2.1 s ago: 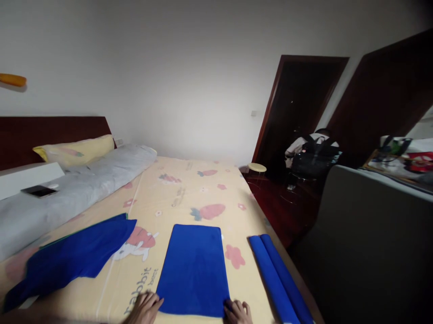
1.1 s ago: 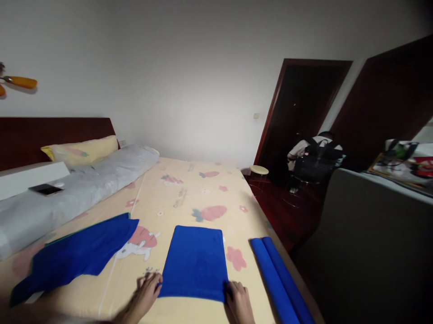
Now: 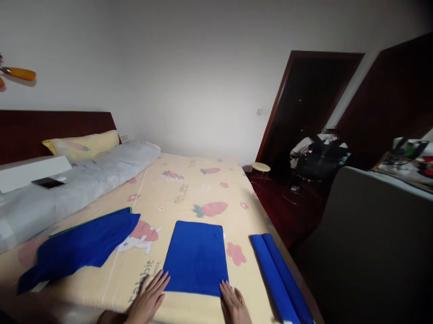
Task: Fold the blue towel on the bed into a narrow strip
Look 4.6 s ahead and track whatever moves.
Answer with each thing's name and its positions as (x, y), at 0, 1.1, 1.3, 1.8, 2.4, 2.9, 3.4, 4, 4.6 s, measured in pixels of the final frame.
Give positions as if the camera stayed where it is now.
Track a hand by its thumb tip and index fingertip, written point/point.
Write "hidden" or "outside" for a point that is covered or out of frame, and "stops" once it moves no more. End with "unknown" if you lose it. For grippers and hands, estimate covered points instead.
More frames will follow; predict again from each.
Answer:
blue towel: (197, 257) (196, 253) (197, 252) (197, 252) (197, 251) (196, 251) (197, 251) (197, 251) (197, 245)
left hand: (162, 292)/(172, 277) (179, 282)/(193, 271) (171, 277)/(182, 265) (174, 274)/(183, 265) (179, 269)/(184, 255) (184, 272)/(190, 260) (189, 280)/(198, 267) (166, 273)/(177, 270) (182, 265)/(191, 254)
right hand: (222, 299)/(217, 284) (207, 284)/(200, 272) (217, 284)/(213, 267) (207, 279)/(204, 266) (210, 270)/(211, 258) (211, 272)/(208, 260) (201, 280)/(195, 266) (223, 279)/(216, 275) (204, 270)/(200, 258)

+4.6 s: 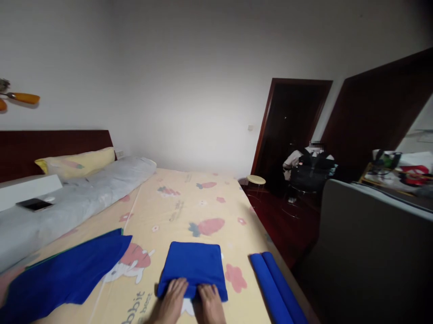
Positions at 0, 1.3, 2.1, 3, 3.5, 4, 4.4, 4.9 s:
blue towel: (194, 269) (194, 272) (194, 272) (193, 284) (194, 284) (193, 284) (193, 285) (194, 277)
left hand: (176, 295)/(187, 281) (180, 276)/(181, 262) (156, 299)/(168, 294) (177, 301)/(181, 284) (179, 292)/(182, 277) (178, 287)/(179, 271) (167, 316)/(178, 304) (163, 291)/(169, 282)
right hand: (202, 300)/(197, 286) (210, 277)/(212, 266) (226, 302)/(220, 298) (211, 300)/(212, 285) (213, 290)/(217, 277) (209, 287)/(210, 273) (218, 318)/(209, 305) (223, 295)/(217, 289)

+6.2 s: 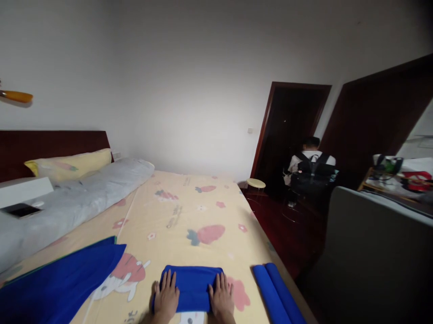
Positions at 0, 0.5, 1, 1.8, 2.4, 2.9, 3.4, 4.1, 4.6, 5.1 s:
blue towel: (193, 287) (193, 284) (191, 289) (191, 315) (188, 313) (193, 315) (192, 308) (190, 299) stops
left hand: (173, 290)/(176, 273) (175, 279)/(174, 266) (157, 317)/(173, 296) outside/(173, 308) (168, 316)/(174, 296) (166, 312)/(170, 294) unknown
right hand: (211, 285)/(217, 274) (210, 278)/(214, 268) (219, 314)/(211, 299) outside/(205, 311) (206, 312)/(205, 297) (216, 309)/(218, 295) unknown

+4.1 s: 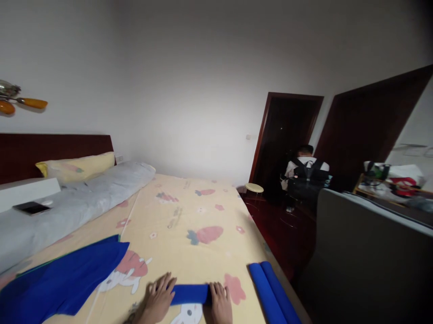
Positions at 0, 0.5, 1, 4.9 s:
blue towel: (190, 293) (192, 295) (191, 293) (280, 305)
left hand: (170, 293)/(178, 279) (177, 300)/(180, 280) (168, 304)/(177, 280) unknown
right hand: (209, 299)/(207, 281) (205, 304)/(205, 282) (209, 303)/(209, 281) outside

